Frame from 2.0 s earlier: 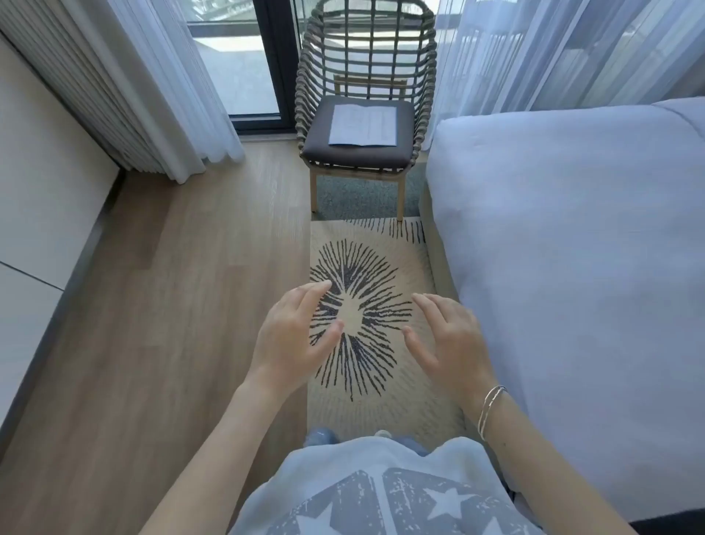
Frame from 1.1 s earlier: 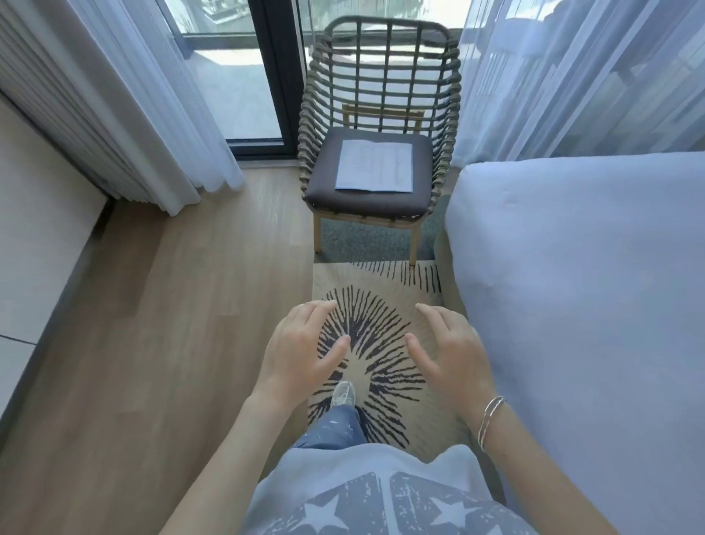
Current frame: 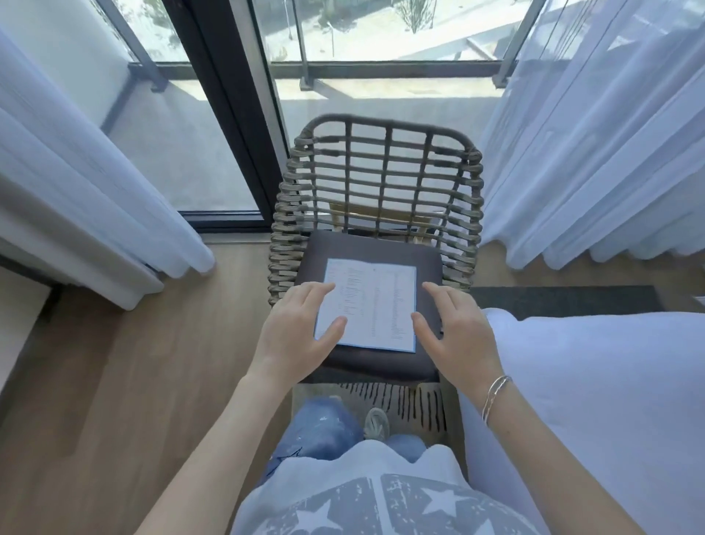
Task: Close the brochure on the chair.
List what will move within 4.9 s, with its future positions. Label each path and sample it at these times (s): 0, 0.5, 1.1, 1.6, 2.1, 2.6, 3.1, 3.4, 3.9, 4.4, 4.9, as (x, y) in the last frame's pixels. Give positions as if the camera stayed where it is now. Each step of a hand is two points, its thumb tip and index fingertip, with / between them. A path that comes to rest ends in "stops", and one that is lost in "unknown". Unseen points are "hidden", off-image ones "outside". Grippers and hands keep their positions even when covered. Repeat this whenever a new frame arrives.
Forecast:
white brochure with blue border: (368, 303) (368, 303) (368, 303) (368, 303) (368, 303) (368, 303) (368, 303) (368, 303) (368, 303) (368, 297) (389, 294)
left hand: (338, 319)/(330, 289) (326, 251)/(323, 231) (358, 289)/(353, 277) (360, 293)/(357, 278) (360, 288)/(357, 273) (357, 288)/(355, 273) (347, 321)/(342, 303) (347, 323)/(342, 304) (338, 309)/(323, 292) (337, 299)/(335, 280) (391, 290)/(392, 278)
right hand: (418, 318)/(428, 292) (395, 257)/(409, 240) (383, 285)/(391, 277) (381, 295)/(387, 287) (377, 287)/(380, 273) (378, 288)/(382, 274) (389, 319)/(392, 305) (389, 322)/(392, 306) (394, 319)/(404, 298) (393, 321)/(404, 302) (418, 288)/(423, 278)

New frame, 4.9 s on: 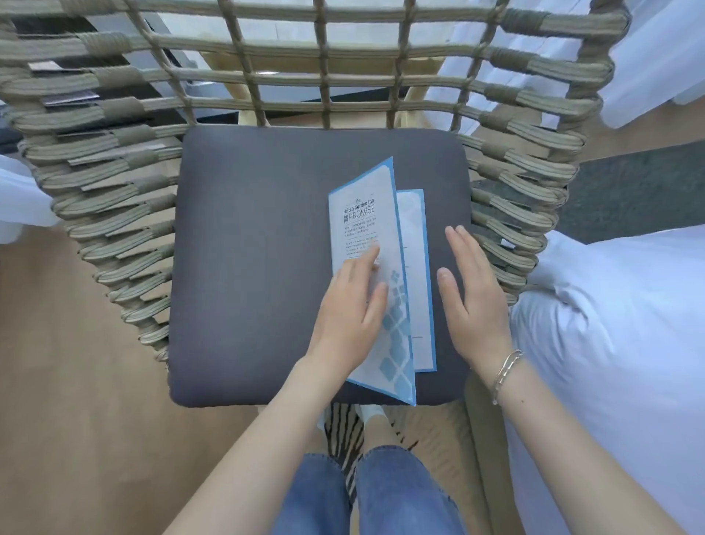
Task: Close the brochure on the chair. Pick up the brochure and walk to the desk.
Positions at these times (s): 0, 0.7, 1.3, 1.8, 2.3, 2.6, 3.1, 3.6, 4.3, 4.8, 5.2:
white brochure with blue border: (374, 281) (380, 276) (380, 276) (380, 276) (380, 276) (380, 276) (380, 276) (386, 279) (448, 251) hidden hidden
left hand: (381, 281)/(378, 245) (370, 299)/(377, 271) (362, 221)/(358, 193) (343, 227)/(338, 196) (370, 318)/(366, 284) (367, 319)/(363, 285) (339, 330)/(330, 295) (358, 296)/(350, 256) (368, 279)/(370, 163) unknown
right hand: (444, 267)/(451, 231) (398, 286)/(401, 254) (375, 219)/(377, 190) (406, 220)/(412, 187) (377, 316)/(382, 282) (383, 316)/(389, 282) (405, 319)/(411, 281) (401, 288)/(418, 250) (511, 290)/(542, 177) unknown

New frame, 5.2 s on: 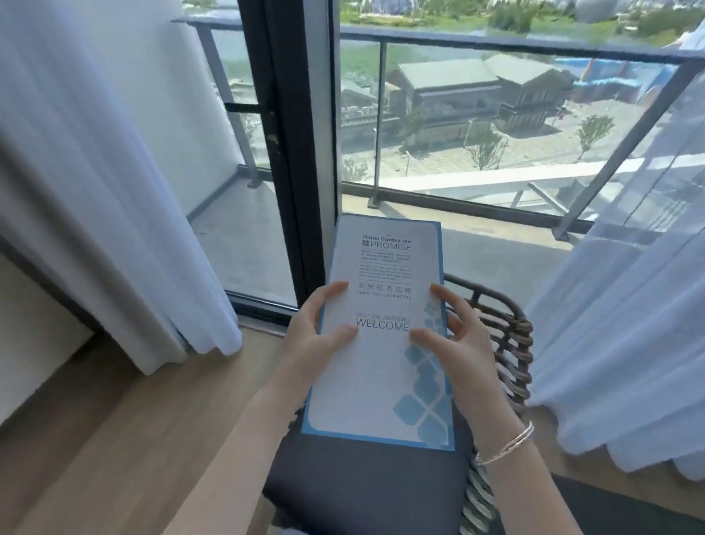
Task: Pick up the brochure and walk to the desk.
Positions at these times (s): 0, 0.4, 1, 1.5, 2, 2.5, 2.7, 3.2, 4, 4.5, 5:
white brochure with blue border: (383, 324) (136, 372) outside hidden hidden hidden hidden hidden hidden hidden hidden
left hand: (355, 327)/(352, 285) (99, 401)/(67, 359) unknown
right hand: (411, 338)/(427, 287) (182, 364)/(177, 307) outside unknown

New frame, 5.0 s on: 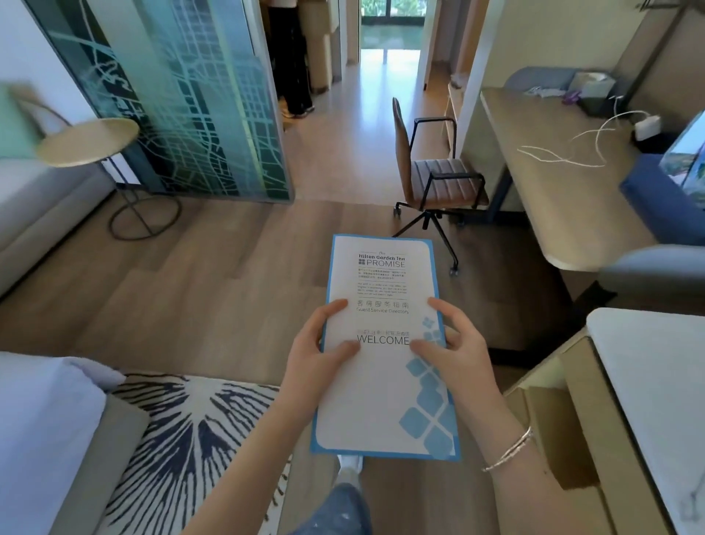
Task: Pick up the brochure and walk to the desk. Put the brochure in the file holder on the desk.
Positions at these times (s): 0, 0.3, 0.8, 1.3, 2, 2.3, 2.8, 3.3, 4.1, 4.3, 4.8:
white brochure with blue border: (384, 338) (384, 208) (397, 133) (420, 86) (492, 88) (518, 103) (517, 133) (580, 150) (678, 142) (684, 149) outside
left hand: (354, 344)/(348, 304) (363, 209)/(359, 183) (382, 133)/(379, 116) (408, 87)/(406, 71) (478, 83)/(493, 69) (507, 97)/(528, 81) (508, 125)/(531, 117) (567, 145)/(592, 132) (662, 137)/(693, 123) (667, 143)/(697, 130) outside
right hand: (412, 343)/(426, 303) (403, 214)/(417, 188) (411, 136)/(421, 118) (432, 89)/(442, 77) (498, 100)/(522, 86) (520, 118)/(546, 106) (517, 144)/(545, 138) (582, 159)/(615, 155) (678, 154)/outside (685, 160)/outside outside

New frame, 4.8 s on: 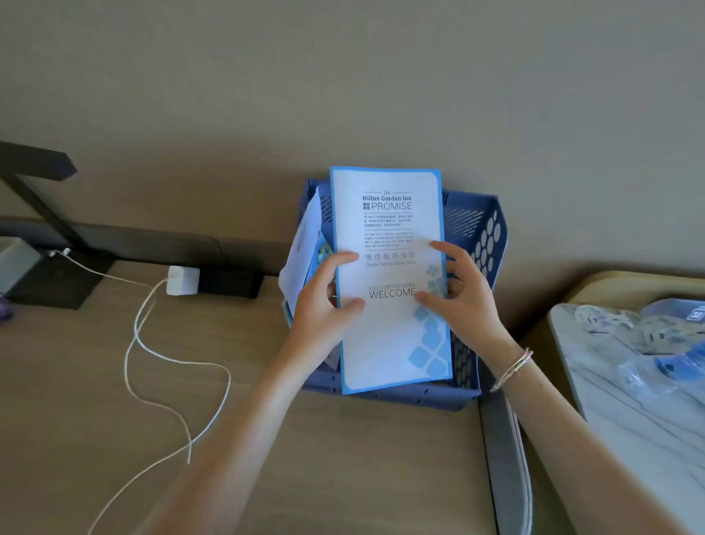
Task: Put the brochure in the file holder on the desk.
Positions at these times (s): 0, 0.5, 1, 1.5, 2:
white brochure with blue border: (391, 281) (351, 264) (329, 284) (325, 277) (327, 285)
left hand: (357, 303)/(361, 260) (339, 302)/(333, 272) (336, 332)/(330, 302) (341, 329)/(328, 291) (345, 336)/(333, 291)
right hand: (417, 296)/(431, 251) (381, 286)/(373, 237) (364, 301)/(350, 259) (351, 299)/(343, 250) (357, 303)/(344, 257)

